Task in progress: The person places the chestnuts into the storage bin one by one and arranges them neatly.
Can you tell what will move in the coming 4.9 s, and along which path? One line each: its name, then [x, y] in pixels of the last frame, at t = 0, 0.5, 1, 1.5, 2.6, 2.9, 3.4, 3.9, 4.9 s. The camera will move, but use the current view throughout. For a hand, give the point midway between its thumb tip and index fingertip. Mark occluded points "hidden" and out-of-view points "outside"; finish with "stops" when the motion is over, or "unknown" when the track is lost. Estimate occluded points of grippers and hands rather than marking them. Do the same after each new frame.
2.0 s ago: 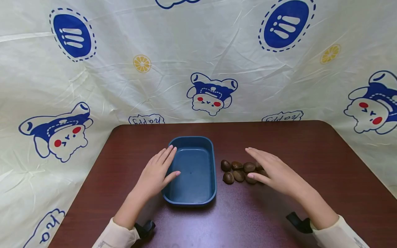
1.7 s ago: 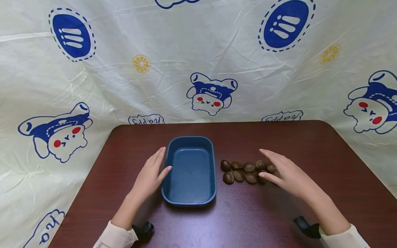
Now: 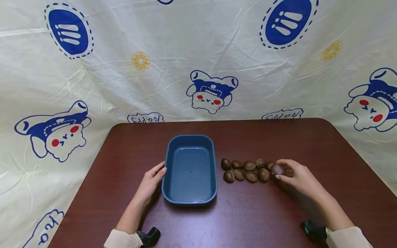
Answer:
reddish-brown chestnut: [277, 170] [253, 161] [209, 164] [183, 175] [176, 191] stops
right hand: [280, 168] [258, 160] [215, 163] [189, 175] [182, 189] [182, 186] [181, 177] [184, 169] [223, 157]

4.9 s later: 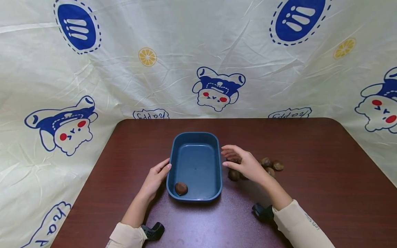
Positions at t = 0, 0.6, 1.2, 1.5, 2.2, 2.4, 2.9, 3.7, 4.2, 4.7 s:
brown chestnut: [269, 173] [269, 173] [269, 173] [271, 175] [270, 167] [265, 163] [247, 156] [200, 159] [185, 166] [182, 171]
right hand: [229, 155] [260, 159] [271, 168] [272, 171] [270, 165] [267, 161] [250, 154] [203, 159] [188, 166] [185, 171]

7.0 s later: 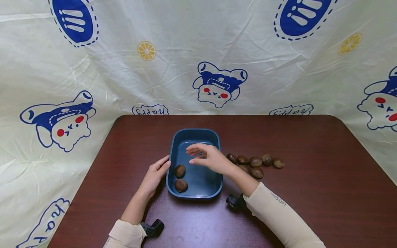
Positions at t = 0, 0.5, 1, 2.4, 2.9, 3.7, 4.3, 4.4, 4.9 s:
brown chestnut: [257, 173] [257, 173] [257, 173] [257, 172] [256, 166] [243, 154] [220, 148] [216, 148] [197, 151]
right hand: [195, 155] [217, 151] [244, 157] [261, 170] [262, 165] [248, 152] [226, 148] [222, 148] [202, 150]

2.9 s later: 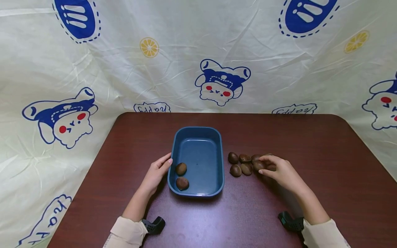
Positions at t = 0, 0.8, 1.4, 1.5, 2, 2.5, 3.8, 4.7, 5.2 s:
brown chestnut: [259, 165] [245, 153] [222, 147] [219, 147] [199, 149] [186, 155] [182, 165] stops
right hand: [264, 164] [251, 151] [228, 146] [224, 146] [204, 149] [192, 154] [190, 163] [189, 155] [198, 150]

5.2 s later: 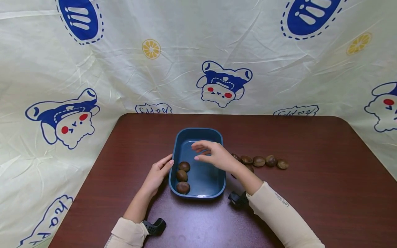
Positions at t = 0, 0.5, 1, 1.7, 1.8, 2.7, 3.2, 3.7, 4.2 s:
light brown oval chestnut: [249, 169] [249, 169] [249, 169] [247, 170] [247, 170] [247, 168] [246, 161] [237, 154] [222, 149]
right hand: [200, 151] [222, 150] [244, 156] [251, 168] [251, 169] [252, 166] [251, 160] [242, 154] [227, 149]

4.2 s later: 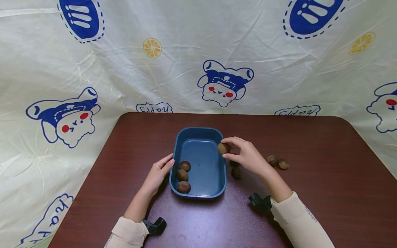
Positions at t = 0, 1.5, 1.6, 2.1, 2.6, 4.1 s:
light brown oval chestnut: [223, 149] [186, 153] [186, 154] stops
right hand: [228, 149] [192, 153] [191, 153] [193, 154] [194, 155] [194, 150]

